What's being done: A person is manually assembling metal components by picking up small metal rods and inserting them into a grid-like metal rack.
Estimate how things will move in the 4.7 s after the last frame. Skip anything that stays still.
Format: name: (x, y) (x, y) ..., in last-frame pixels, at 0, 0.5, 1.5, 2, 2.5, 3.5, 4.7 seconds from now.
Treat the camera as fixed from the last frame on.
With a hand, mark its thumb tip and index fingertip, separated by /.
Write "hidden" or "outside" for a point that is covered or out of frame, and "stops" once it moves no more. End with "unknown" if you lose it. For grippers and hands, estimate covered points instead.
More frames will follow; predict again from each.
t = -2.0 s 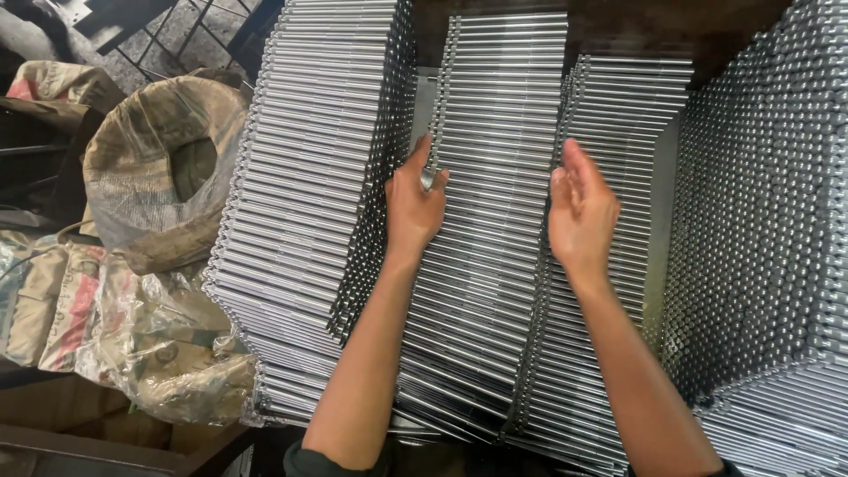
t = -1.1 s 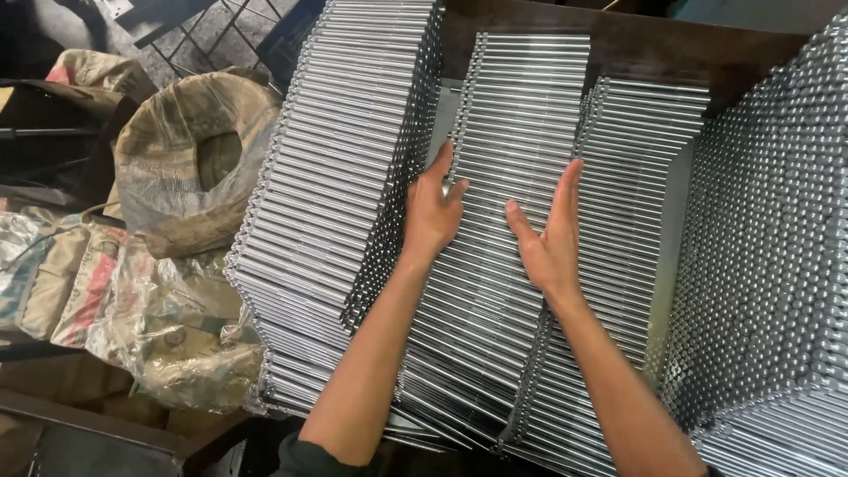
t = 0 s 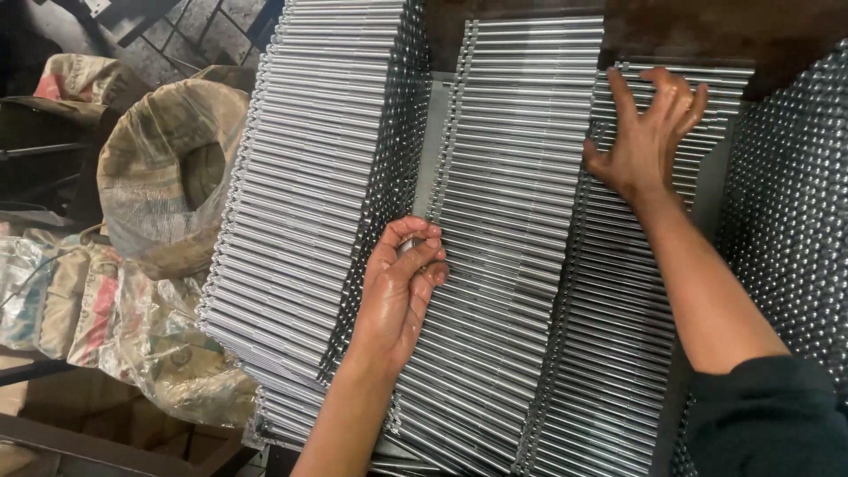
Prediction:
small round metal gauge: (411, 248) (414, 280) (407, 377) (417, 391) (370, 382) (398, 373) (395, 380)
bunch of steel rods: (656, 90) (642, 88) (648, 345) (529, 453) (467, 408) (470, 396) (463, 399)
left hand: (435, 246)/(424, 226) (429, 266)/(420, 256) (393, 327)/(429, 367) (416, 338)/(443, 384) (338, 329)/(392, 361) (380, 326)/(406, 368) (391, 326)/(410, 377)
right hand: (590, 141)/(614, 66) (616, 60)/(638, 71) (608, 334)/(610, 324) outside/(496, 455) (480, 441)/(467, 414) (497, 432)/(482, 390) (439, 446)/(446, 443)

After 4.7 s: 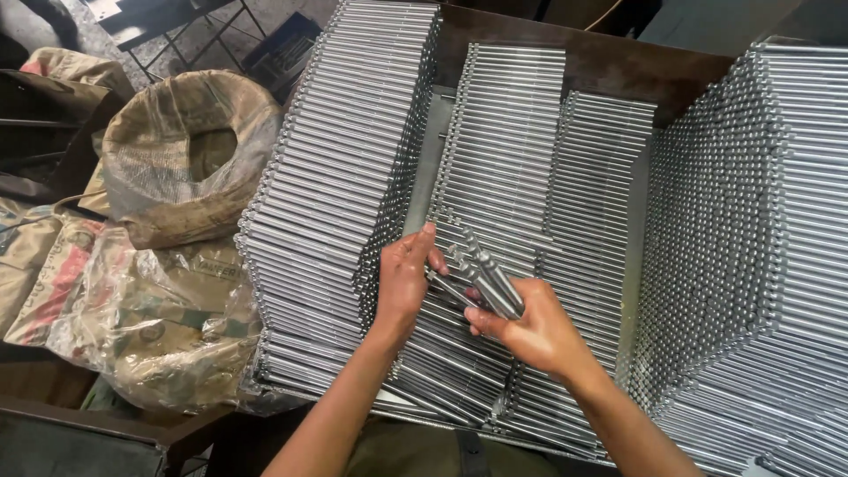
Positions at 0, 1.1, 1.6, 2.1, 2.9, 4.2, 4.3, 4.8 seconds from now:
small round metal gauge: (429, 269) (423, 244) hidden hidden hidden (423, 278) (429, 282) (412, 289)
bunch of steel rods: (485, 281) (487, 264) (475, 297) (481, 282) (470, 299) (476, 305) (482, 305) (466, 312)
left hand: (430, 222)/(441, 267) (400, 208)/(441, 240) (428, 225)/(443, 268) (415, 213)/(445, 236) (419, 239)/(451, 276) (419, 231)/(450, 274) (423, 240)/(447, 281) (402, 250)/(430, 284)
right hand: (465, 320)/(470, 320) (523, 299)/(495, 255) (490, 321)/(475, 331) (527, 308)/(483, 261) (489, 321)/(459, 312) (465, 318)/(467, 342) (475, 319)/(474, 330) (461, 325)/(463, 331)

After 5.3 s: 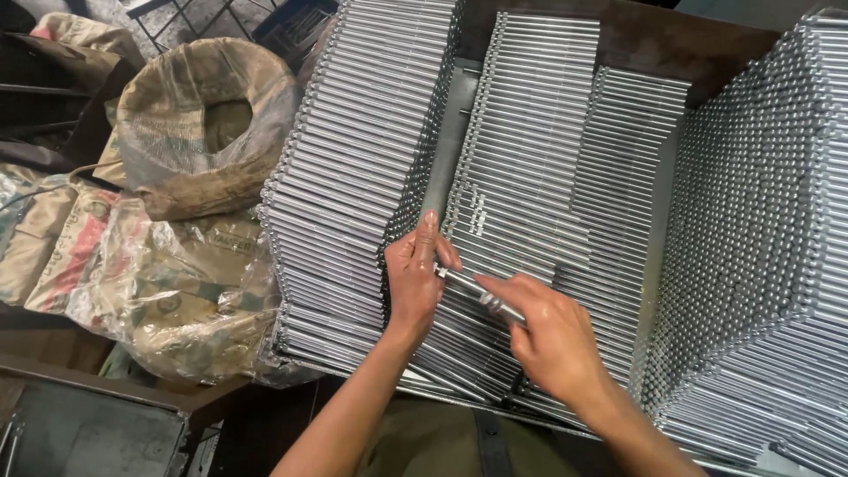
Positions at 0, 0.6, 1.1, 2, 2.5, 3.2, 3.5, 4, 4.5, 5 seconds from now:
small round metal gauge: (436, 268) (461, 255) (455, 233) (446, 201) (455, 191) (446, 184) (441, 202) (455, 224) (445, 258) (442, 269)
bunch of steel rods: (488, 297) (499, 283) (495, 262) hidden hidden hidden hidden hidden hidden hidden
bunch of steel rods: hidden hidden hidden hidden hidden (618, 96) (619, 116) (611, 123) (663, 167) (626, 257)
left hand: (427, 217)/(452, 259) (452, 205)/(479, 233) (467, 215)/(491, 251) (472, 198)/(460, 155) (480, 182)/(477, 148) (477, 166)/(478, 170) (471, 182)/(475, 186) (492, 201)/(493, 210) (434, 214)/(462, 249) (432, 220)/(455, 260)
right hand: (522, 325)/(479, 274) (485, 304)/(478, 266) (499, 293)/(473, 267) (533, 218)/(576, 178) (619, 144)/(690, 112) (584, 141)/(586, 103) (582, 139)/(587, 112) (573, 147)/(586, 118) (641, 150)/(672, 144) (595, 253)/(612, 253)

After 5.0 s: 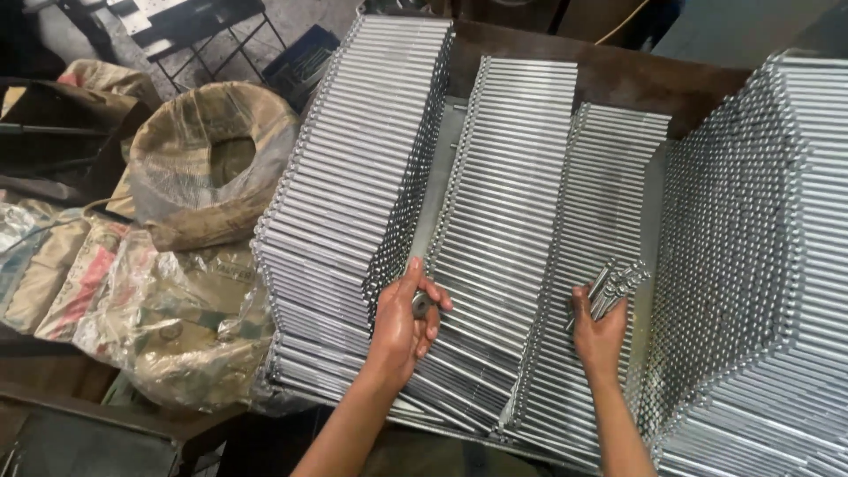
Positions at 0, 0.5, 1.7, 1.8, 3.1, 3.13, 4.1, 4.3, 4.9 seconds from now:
small round metal gauge: (420, 305) (410, 318) (387, 337) (381, 343) (352, 333) (353, 333) hidden hidden hidden
bunch of steel rods: (608, 291) (592, 303) (466, 384) (468, 384) (464, 340) (457, 359) (469, 357) (460, 367) (456, 350)
left hand: (411, 258)/(433, 297) (391, 274)/(431, 311) (372, 304)/(407, 322) (377, 299)/(403, 345) (322, 293)/(374, 308) (326, 294)/(371, 317) (354, 300)/(392, 325) (359, 301)/(395, 323) (351, 300)/(390, 333)
right hand: (579, 287)/(595, 287) (565, 313)/(565, 313) (498, 410)/(457, 363) (444, 420)/(440, 405) (444, 375)/(436, 363) (439, 385)/(434, 382) (506, 354)/(468, 332) (495, 387)/(467, 347) (487, 373)/(470, 335)

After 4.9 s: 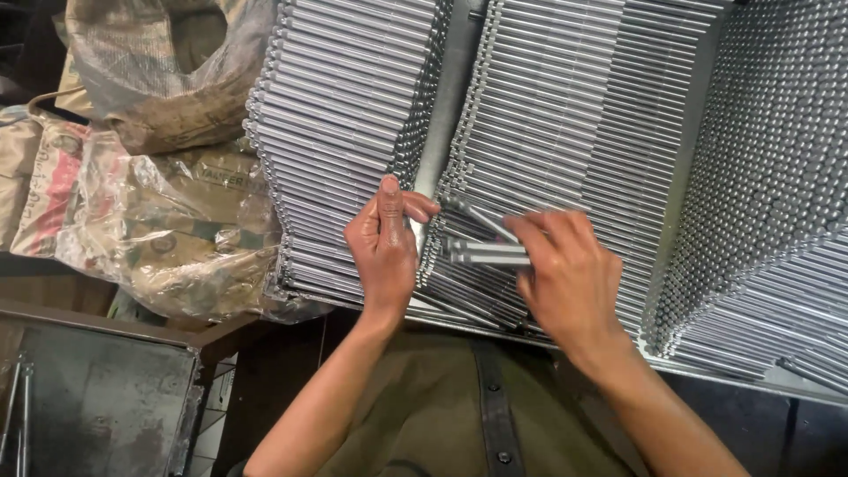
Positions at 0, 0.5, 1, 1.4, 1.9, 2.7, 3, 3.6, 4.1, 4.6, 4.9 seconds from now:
small round metal gauge: hidden hidden (384, 236) (435, 233) (444, 206) (447, 186) (446, 203) (486, 133) (489, 98) (495, 101) (486, 86)
bunch of steel rods: (493, 244) (486, 282) (486, 231) (670, 236) (592, 243) (662, 196) (619, 133) (560, 167) (532, 132) (547, 122) (558, 132)
left hand: (384, 181)/(429, 221) (433, 198)/(449, 245) (418, 206)/(414, 208) (457, 224)/(431, 166) (478, 202)/(454, 144) (477, 174)/(452, 122) (472, 193)/(456, 139) (472, 67)/(503, 128) (484, 37)/(514, 104) (483, 48)/(529, 97) (482, 42)/(501, 113)
right hand: (527, 266)/(510, 226) (492, 315)/(485, 280) (528, 242)/(501, 214) (649, 225)/(616, 253) (588, 228)/(554, 249) (633, 200)/(602, 207) (596, 134)/(573, 143) (549, 189)/(544, 207) (539, 148)/(525, 150) (557, 148)/(539, 157) (545, 148)/(524, 158)

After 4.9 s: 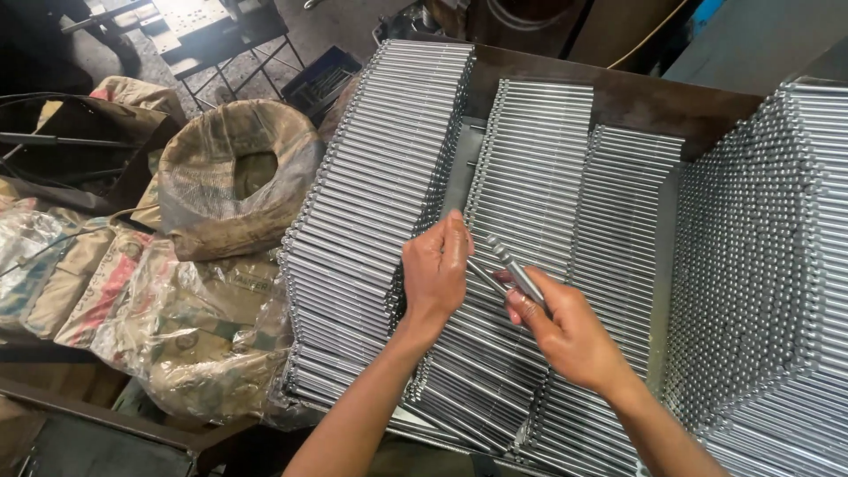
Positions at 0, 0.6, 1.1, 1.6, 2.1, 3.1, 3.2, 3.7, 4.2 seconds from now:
small round metal gauge: (461, 240) (437, 222) (423, 234) (463, 279) (446, 271) hidden hidden (470, 254) (466, 250)
bunch of steel rods: (517, 277) (489, 271) (511, 258) (494, 303) (501, 305) hidden hidden hidden hidden
bunch of steel rods: hidden hidden hidden hidden hidden hidden hidden (630, 145) (609, 143)
left hand: (455, 213)/(473, 259) (417, 184)/(452, 229) (405, 197)/(446, 234) (462, 238)/(480, 280) (468, 233)/(476, 283) (492, 230)/(506, 273) (481, 229)/(497, 271) (462, 220)/(479, 250) (457, 217)/(476, 242)
right hand: (506, 289)/(492, 296) (512, 296)/(483, 268) (568, 270)/(523, 248) (500, 318)/(492, 298) (512, 315)/(498, 301) (538, 220)/(528, 192) (610, 185)/(611, 158) (608, 164)/(664, 152) (588, 173)/(584, 141)

